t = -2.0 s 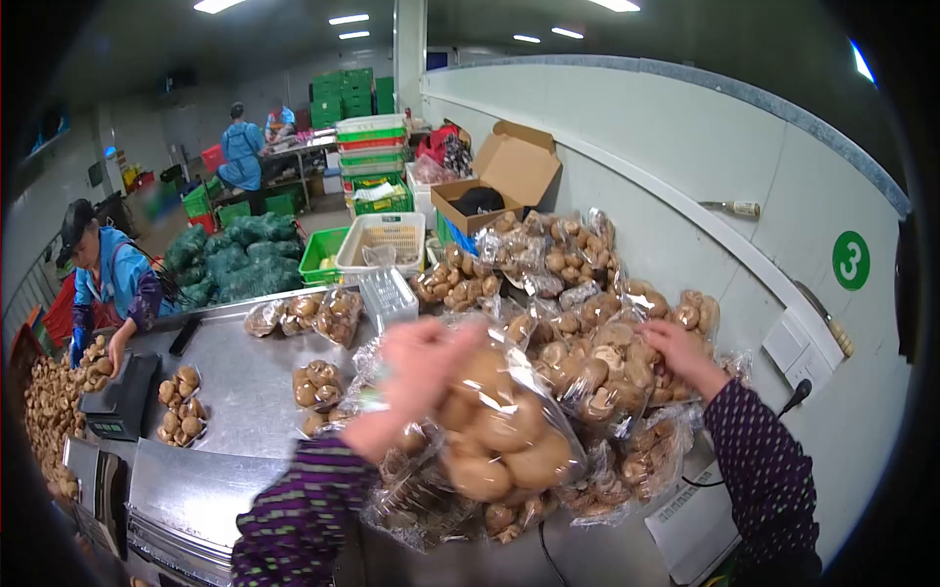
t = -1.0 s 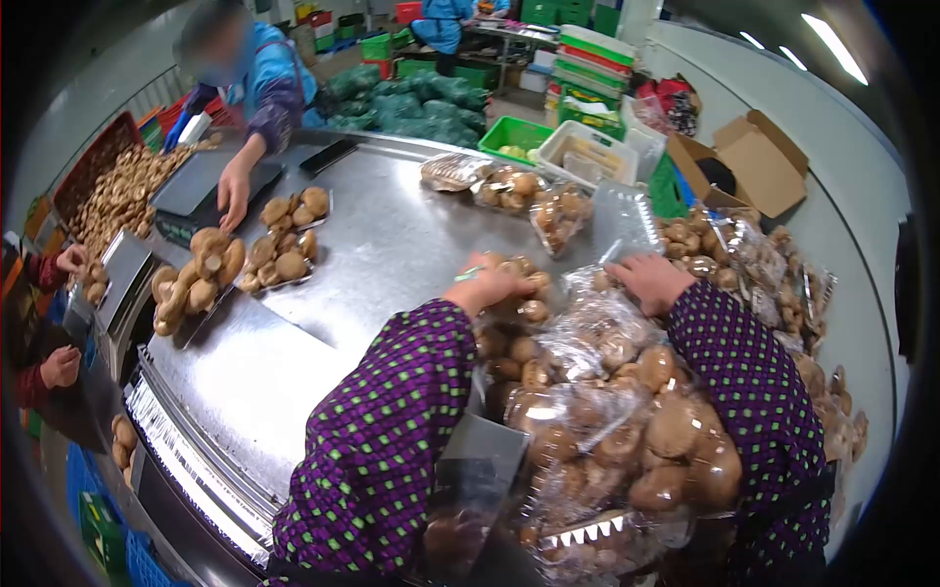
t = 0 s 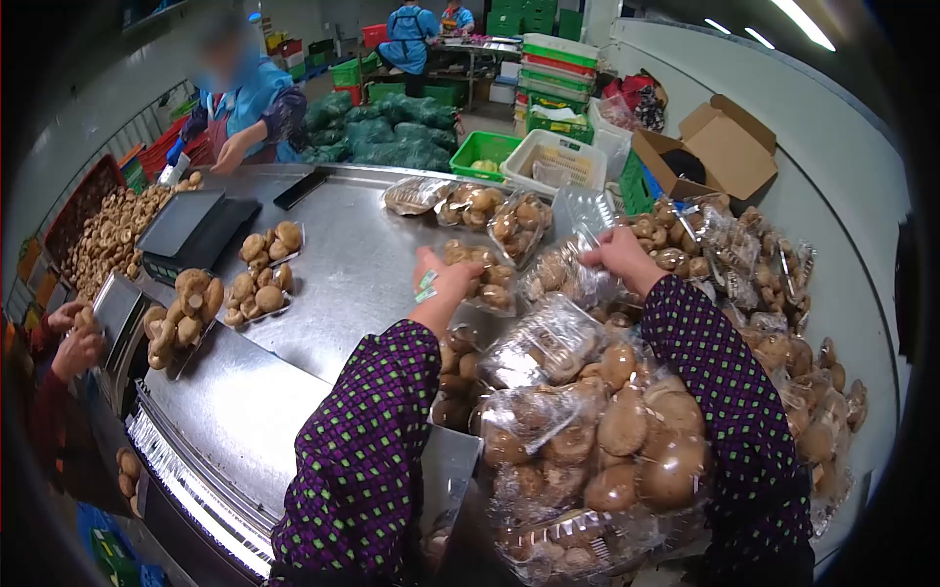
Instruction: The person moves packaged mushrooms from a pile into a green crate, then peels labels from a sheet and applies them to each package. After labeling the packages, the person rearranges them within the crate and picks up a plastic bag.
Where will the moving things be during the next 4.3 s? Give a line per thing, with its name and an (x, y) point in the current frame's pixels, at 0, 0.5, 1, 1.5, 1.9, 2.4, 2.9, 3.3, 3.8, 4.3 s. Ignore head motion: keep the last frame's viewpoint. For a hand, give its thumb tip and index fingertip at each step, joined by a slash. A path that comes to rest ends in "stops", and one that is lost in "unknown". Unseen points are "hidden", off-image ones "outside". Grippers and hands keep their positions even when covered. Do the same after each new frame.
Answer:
wrapped tray of brown mushrooms: (482, 276) (502, 244) (803, 532) (740, 553) (719, 494) (696, 504) stops
film-wrapped mushroom pack: (570, 271) (874, 329) hidden hidden (805, 512) (802, 510) hidden hidden hidden hidden
small green-and-white sticker: (429, 279) (538, 382) (740, 562) outside outside hidden hidden hidden hidden hidden
small green-and-white sticker: (425, 295) (523, 399) (718, 583) outside outside hidden hidden hidden hidden hidden
left hand: (476, 265)/(427, 251) (476, 252)/(443, 223) (779, 562)/(813, 495) outside/(737, 537) (690, 548)/(697, 526) (684, 422)/(679, 377) outside unknown

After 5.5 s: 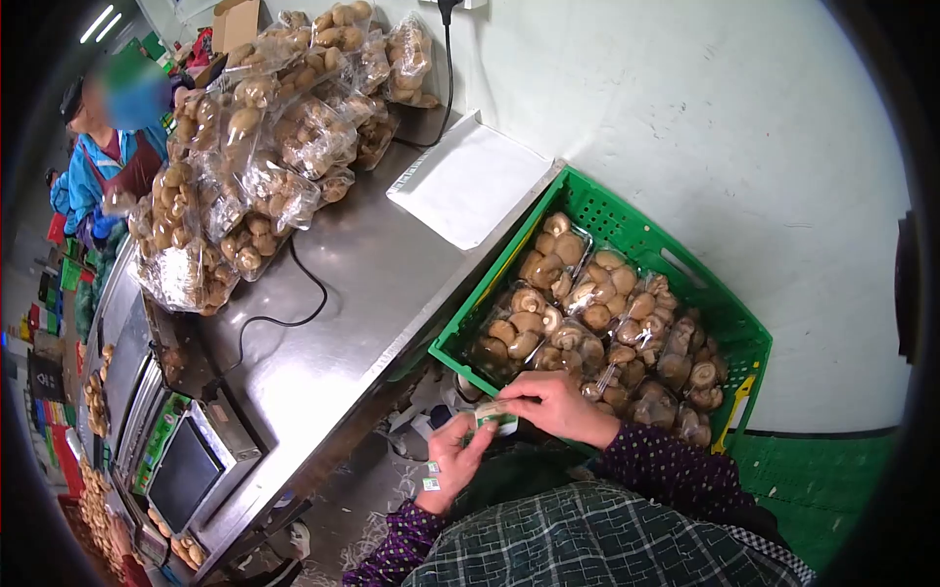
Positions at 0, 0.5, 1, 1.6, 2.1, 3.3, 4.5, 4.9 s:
strip of green-and-white product labels: (495, 417) (493, 413) (514, 403) (521, 424) (527, 401) (602, 457) (621, 460) (639, 452)
green-and-white product label: hidden hidden hidden hidden hidden (638, 390) (616, 397) (616, 397)
small green-and-white sticker: (433, 468) (444, 464) (457, 459) (467, 460) (474, 461) (546, 513) (569, 508) (581, 510)
small green-and-white sticker: (430, 483) (440, 479) (452, 475) (460, 477) (466, 478) (539, 529) (563, 525) (571, 525)
left hand: (495, 430)/(488, 424) (494, 429)/(494, 419) (519, 416)/(517, 396) (522, 442)/(523, 434) (538, 422)/(532, 407) (601, 483)/(593, 479) (624, 475)/(614, 474) (628, 475)/(623, 468)
right hand: (506, 401)/(504, 388) (518, 341)/(497, 306) (530, 402)/(519, 390) (561, 375)/(550, 364) (545, 408)/(540, 394) (638, 377)/(635, 367) (674, 389)/(677, 378) (653, 439)/(649, 423)

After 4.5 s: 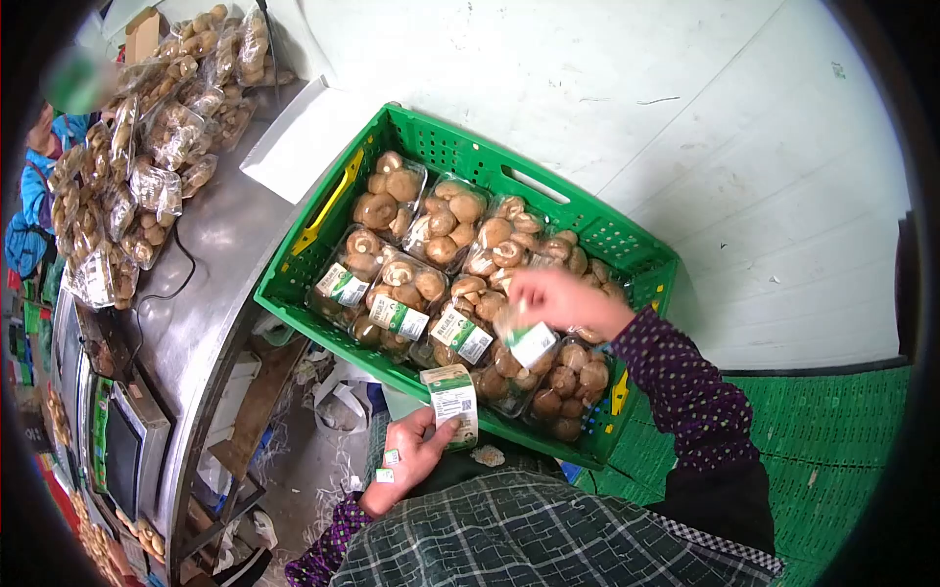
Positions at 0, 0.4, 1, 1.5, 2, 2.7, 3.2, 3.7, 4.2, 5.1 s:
strip of green-and-white product labels: (452, 404) (469, 393) (492, 405) (485, 383) (510, 391) (503, 385) (505, 381) (515, 357) (504, 371) (502, 375)
green-and-white product label: (526, 336) (524, 349) (521, 366) stops
green-and-white product label: hidden (484, 386) (589, 348) hidden hidden hidden (575, 392) stops
green-and-white product label: hidden hidden hidden hidden hidden hidden (616, 274) (612, 288) (607, 301) (607, 301)
small green-and-white sticker: (391, 456) (399, 459) (407, 455) (416, 449) (441, 428) (438, 419) (438, 414) (436, 408) (442, 405) (447, 414)
small green-and-white sticker: (385, 475) (389, 476) (399, 475) (406, 469) (432, 447) (428, 439) (427, 435) (424, 429) (435, 425) (434, 433)
left hand: (455, 421)/(448, 421) (456, 421)/(449, 413) (476, 429)/(462, 431) (481, 416)/(482, 396) (513, 398)/(510, 384) (508, 386)/(504, 380) (507, 389)/(491, 392) (505, 380)/(502, 370) (510, 374)/(495, 370) (499, 381)/(501, 373)
right hand: (514, 318)/(517, 304) (488, 378)/(481, 359) (582, 325)/(580, 317) (510, 378)/(502, 363) (527, 365)/(515, 353) (515, 379)/(503, 363) (617, 258)/(617, 252) (586, 312)/(594, 292) (524, 357)/(517, 341) (511, 380)/(512, 366)

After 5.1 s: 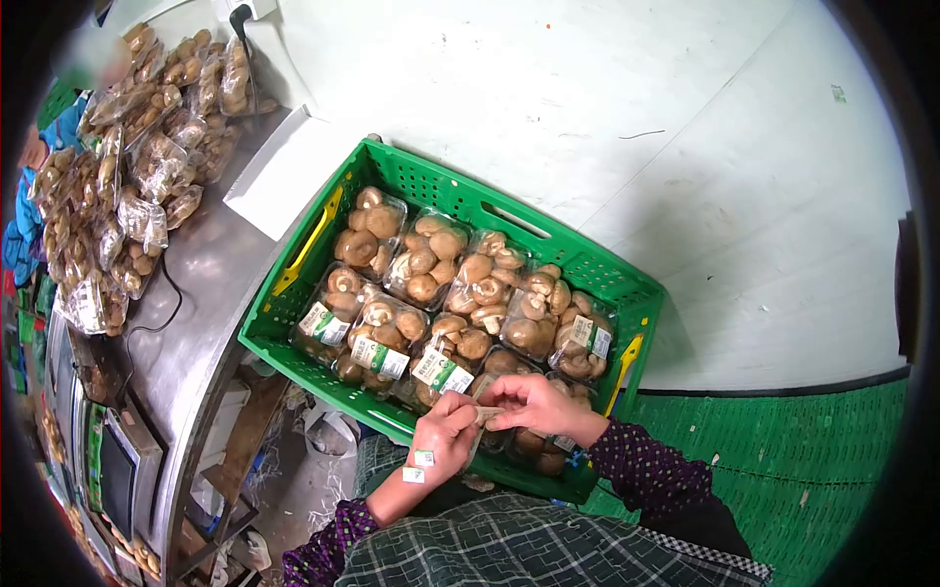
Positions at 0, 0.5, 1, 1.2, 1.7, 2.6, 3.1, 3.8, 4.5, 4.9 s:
strip of green-and-white product labels: (479, 420) (474, 424) (476, 397) (469, 391) (461, 404) (422, 379) (396, 363) (406, 370) (364, 344) (352, 369)
green-and-white product label: hidden hidden hidden hidden (472, 387) (494, 273) stops
green-and-white product label: hidden hidden hidden hidden hidden hidden hidden hidden (383, 323) (362, 347)
small green-and-white sticker: (425, 458) (422, 452) (412, 451) (410, 442) (407, 442) (383, 431) (366, 423) (358, 419) (335, 405) (317, 407)
small green-and-white sticker: (413, 475) (413, 471) (402, 469) (398, 462) (402, 462) (376, 454) (360, 444) (352, 441) (331, 428) (316, 429)
left hand: (476, 425)/(478, 418) (481, 426)/(465, 420) (471, 417)/(466, 406) (470, 413)/(462, 405) (468, 410)/(457, 402) (429, 392)/(417, 387) (407, 382)/(397, 367) (412, 392)/(399, 393) (372, 361)/(363, 358) (362, 365)/(355, 361)
right hand: (487, 425)/(489, 410) (502, 415)/(507, 403) (537, 300)/(534, 278) (513, 341)/(505, 317) (486, 370)/(481, 363) (451, 345)/(435, 329) (431, 361)/(425, 355) (418, 223)/(421, 215) (384, 308)/(378, 301) (363, 322)/(358, 314)

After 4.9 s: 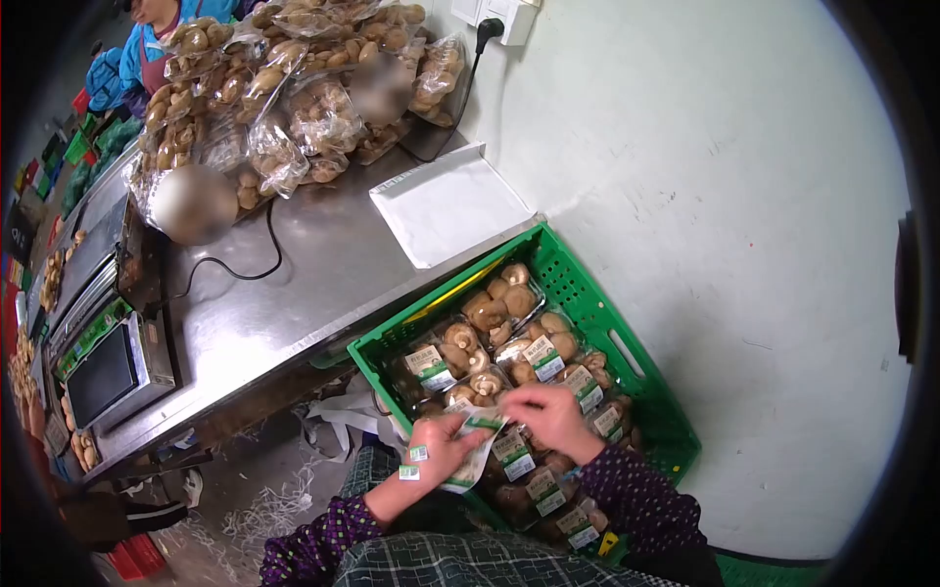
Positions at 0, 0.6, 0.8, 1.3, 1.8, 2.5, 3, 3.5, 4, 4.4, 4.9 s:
strip of green-and-white product labels: (476, 437) (434, 398) (425, 392) (358, 392) (318, 364) (331, 367) (329, 363) (327, 360) stops
green-and-white product label: (488, 420) (496, 301) (497, 303) stops
small green-and-white sticker: (419, 453) (364, 450) (353, 448) (318, 455) (263, 396) (286, 376) (304, 362) (300, 341) hidden hidden hidden
small green-and-white sticker: (408, 473) (354, 468) (343, 466) (309, 471) (256, 410) (278, 393) (294, 380) (322, 379) (350, 378) (363, 374) (444, 341)
left hand: (484, 437)/(473, 428) (429, 425)/(427, 412) (417, 421)/(415, 411) (373, 436)/(369, 406) (312, 371)/(309, 357) (326, 353)/(334, 362) (324, 324)/(309, 296) (344, 317)/(335, 294) (406, 347)/(401, 301) (396, 333)/(401, 294) (399, 341)/(398, 295)
right hand: (511, 406)/(509, 396) (495, 318)/(490, 295) (466, 334)/(462, 312) (388, 407)/(374, 379) (326, 365)/(321, 355) (331, 356)/(335, 342) (311, 358)/(314, 351) (309, 343)/(316, 345) (459, 353)/(472, 352) (375, 366)/(380, 359) (399, 362)/(402, 358)

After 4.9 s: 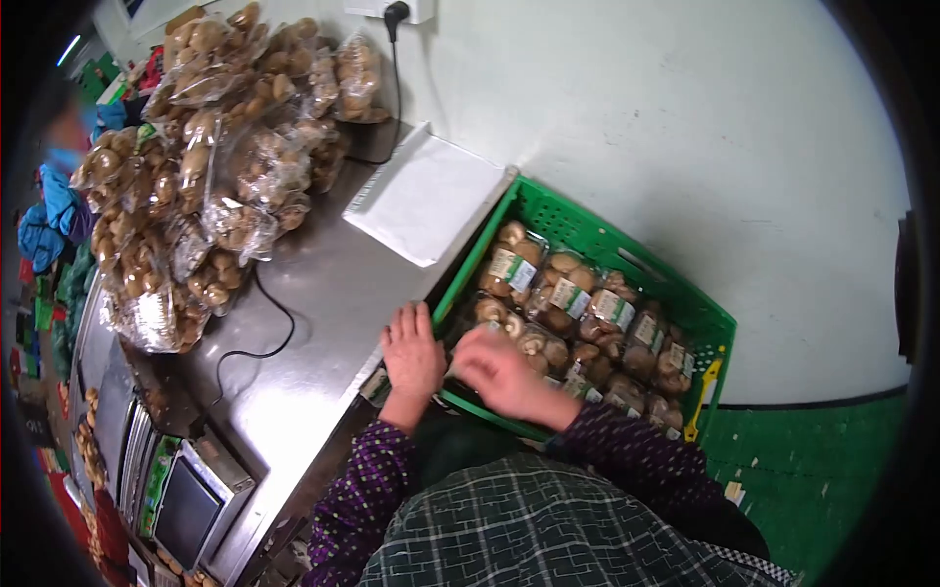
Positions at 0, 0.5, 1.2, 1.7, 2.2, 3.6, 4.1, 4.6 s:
white sheet with small stickers: (426, 194) (426, 194) (415, 202) (351, 274) (364, 362) (382, 485) (388, 476) (437, 443)
left hand: (439, 343)/(420, 303) (440, 344)/(420, 306) (341, 218)/(339, 209) (258, 356)/(257, 336) (271, 423)/(264, 409) (309, 494)/(302, 504) (337, 459)/(328, 490) (323, 437)/(319, 450)
right hand: (460, 368)/(461, 363) (545, 355)/(536, 343) (434, 390)/(442, 360) (427, 207)/(457, 167) (453, 344)/(439, 299) (478, 466)/(451, 430) (459, 436)/(456, 430) (562, 387)/(559, 381)

